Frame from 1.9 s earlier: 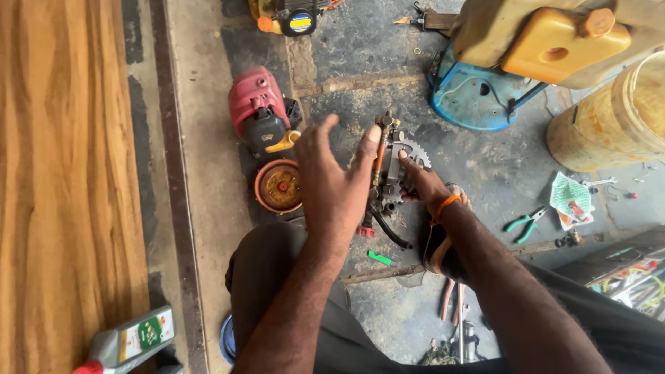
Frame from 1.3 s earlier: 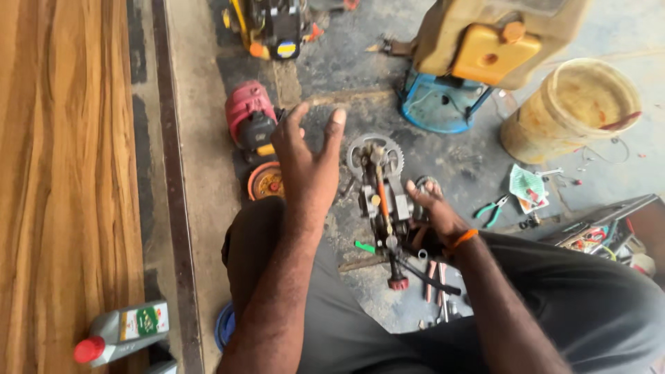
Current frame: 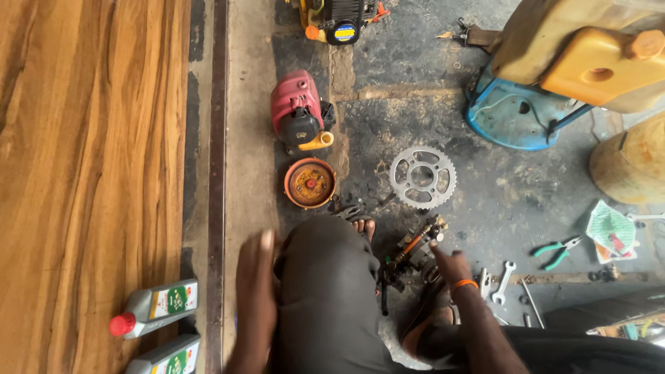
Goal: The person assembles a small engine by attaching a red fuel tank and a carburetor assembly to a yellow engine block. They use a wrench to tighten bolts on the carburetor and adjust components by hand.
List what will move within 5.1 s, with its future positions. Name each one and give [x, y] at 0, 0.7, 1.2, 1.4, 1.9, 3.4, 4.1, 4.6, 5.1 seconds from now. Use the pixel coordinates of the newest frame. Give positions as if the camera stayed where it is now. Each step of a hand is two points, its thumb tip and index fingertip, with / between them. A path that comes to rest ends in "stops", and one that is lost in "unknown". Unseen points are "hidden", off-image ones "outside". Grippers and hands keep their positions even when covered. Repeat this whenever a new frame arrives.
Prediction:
small engine with red cover and yellow tank: [299, 112] [299, 98] [310, 103] [320, 111] [326, 124] [323, 90] [439, 167] [431, 151] [433, 157]
left hand: [265, 234]/[275, 233] [320, 99]/[285, 98] [334, 105]/[290, 113] [356, 103]/[311, 117] [330, 110]/[298, 105] [295, 94]/[292, 98] [395, 135]/[407, 181] [390, 136]/[391, 186] [372, 152]/[367, 156]
right hand: [422, 231]/[447, 245] [550, 244]/[557, 216] [540, 259]/[548, 225] [532, 262]/[531, 222] [538, 264]/[534, 235] [371, 94]/[360, 100] [489, 183]/[490, 191] [472, 163]/[471, 176] [478, 171]/[486, 148]

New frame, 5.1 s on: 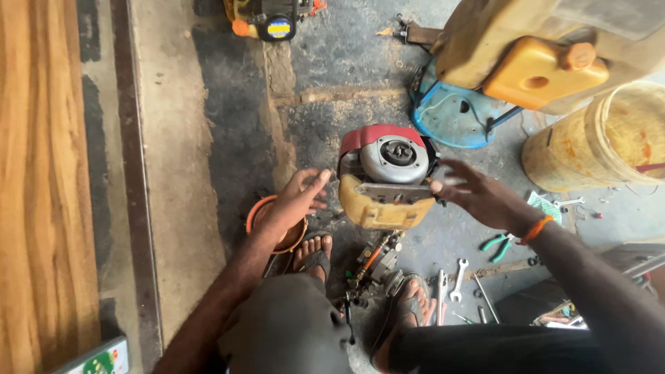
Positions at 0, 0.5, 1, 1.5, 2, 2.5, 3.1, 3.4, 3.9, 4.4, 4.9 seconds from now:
metal pump (carburetor) assembly with red knob and hoses: [374, 266] [374, 266] [375, 268] [487, 255] outside [522, 90] [432, 51] [405, 41] [439, 80] [417, 105] [406, 106]
left hand: [325, 174]/[319, 174] [282, 282]/[276, 214] [215, 268]/[198, 220] [224, 272]/[188, 221] outside/[645, 242] [523, 155]/[493, 141] [493, 56]/[393, 59] [443, 55]/[373, 76] [414, 54]/[428, 98] [383, 68]/[428, 115] [382, 77]/[413, 116]
right hand: [436, 191]/[440, 162] [408, 241]/[423, 248] [381, 250]/[385, 278] [523, 247]/[505, 246] outside [644, 98]/[538, 100] [502, 139]/[544, 41] [463, 90]/[476, 77] [469, 126]/[494, 102] [454, 124]/[465, 97] [437, 124]/[437, 89]

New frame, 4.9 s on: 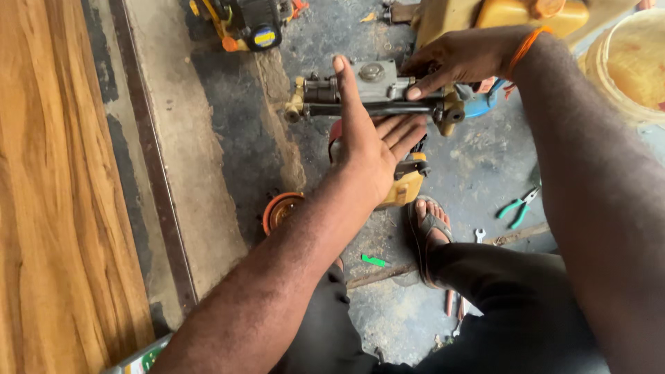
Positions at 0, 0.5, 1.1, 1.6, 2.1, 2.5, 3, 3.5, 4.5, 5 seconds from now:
metal pump (carburetor) assembly with red knob and hoses: [374, 91] [375, 101] [371, 102] [381, 98] [379, 102] stops
bunch of small steel bolts: [292, 211] [292, 211] [292, 211] [292, 211] [292, 211] [292, 211] [292, 211] [291, 207] [291, 196] [386, 205]
left hand: [335, 70]/[387, 98] [398, 64]/[392, 106] [391, 79]/[332, 48] [401, 127]/[358, 59] [398, 113]/[347, 46] [264, 171]/[258, 167] [304, 200]/[296, 191] [298, 197]/[291, 185] [280, 189]/[313, 175] [382, 206]/[415, 185]
right hand: [406, 103]/[408, 68] [414, 109]/[409, 72] [427, 116]/[421, 62] [427, 177]/[430, 144] [425, 174]/[430, 154] [476, 232]/[478, 200] [512, 288]/[512, 257] [520, 296]/[518, 264] [515, 286]/[501, 233] [422, 265]/[408, 217]

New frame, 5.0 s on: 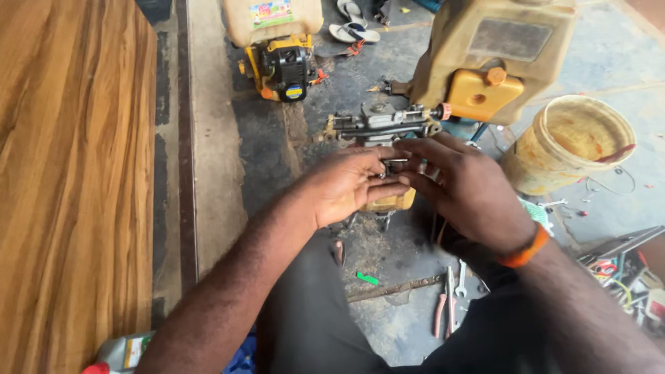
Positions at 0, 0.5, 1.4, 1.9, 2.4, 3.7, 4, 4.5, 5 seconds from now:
bunch of small steel bolts: [384, 168] [396, 131] hidden hidden [399, 111] stops
left hand: [382, 168]/[404, 158] [405, 120]/[416, 122] [399, 103]/[406, 109] [392, 108]/[401, 110] [393, 106]/[401, 110] [395, 98]/[405, 113] [397, 99]/[407, 114] stops
right hand: [407, 183]/[399, 152] [429, 126]/[433, 114] [399, 159]/[405, 157] [394, 162]/[406, 149] [394, 159]/[402, 151] [395, 158]/[404, 148] [395, 159]/[404, 148] [394, 159]/[402, 151] [396, 162]/[404, 155]

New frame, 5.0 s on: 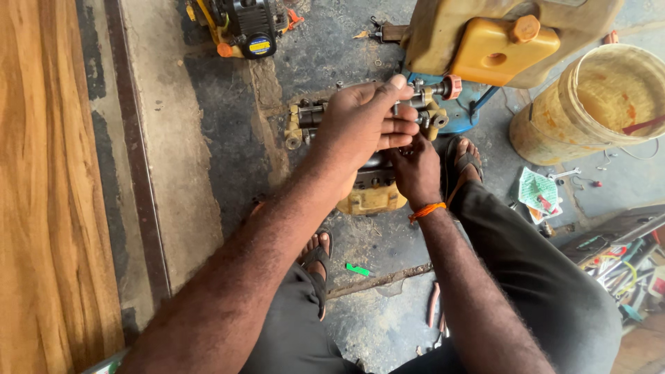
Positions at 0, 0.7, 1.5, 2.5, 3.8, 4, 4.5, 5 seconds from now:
bunch of small steel bolts: [396, 108] [391, 109] [389, 107] [383, 139] [364, 109] stops
left hand: [397, 82]/[410, 101] [392, 82]/[406, 100] [390, 79]/[406, 97] [347, 69]/[416, 117] [341, 59]/[378, 92] stops
right hand: [390, 148]/[400, 137] [389, 148]/[398, 134] [389, 146]/[398, 139] [394, 153]/[395, 125] [394, 145]/[395, 137] stops

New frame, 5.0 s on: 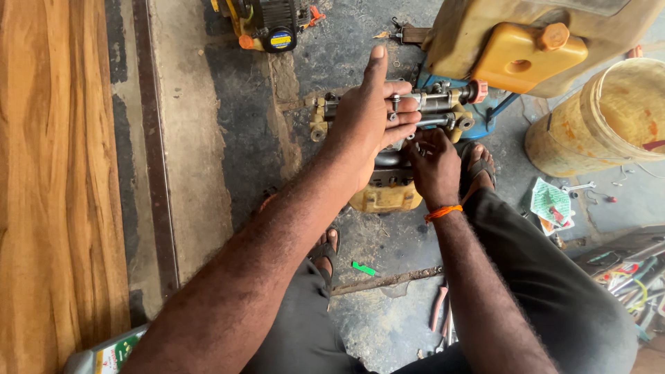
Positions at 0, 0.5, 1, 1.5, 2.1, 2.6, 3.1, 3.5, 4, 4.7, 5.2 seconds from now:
metal pump (carburetor) assembly with red knob and hoses: [396, 112] [396, 112] [396, 112] [396, 112] [396, 112] [396, 112] [396, 112] [390, 108] [384, 110] stops
left hand: [375, 56]/[405, 91] [374, 54]/[407, 91] [376, 54]/[408, 89] [373, 45]/[407, 83] [262, 224]/[267, 250] [260, 263]/[267, 284] [252, 114]/[265, 123] [366, 85]/[335, 94] [358, 84]/[329, 97] [358, 84]/[331, 95] [282, 114]/[303, 120]
right hand: [406, 143]/[416, 138] [407, 144]/[416, 135] [406, 145]/[416, 139] [402, 142]/[414, 136] [656, 300]/[641, 276] [606, 314]/[595, 298] [509, 211]/[492, 201] [399, 169]/[419, 145] [409, 150]/[411, 144] stops

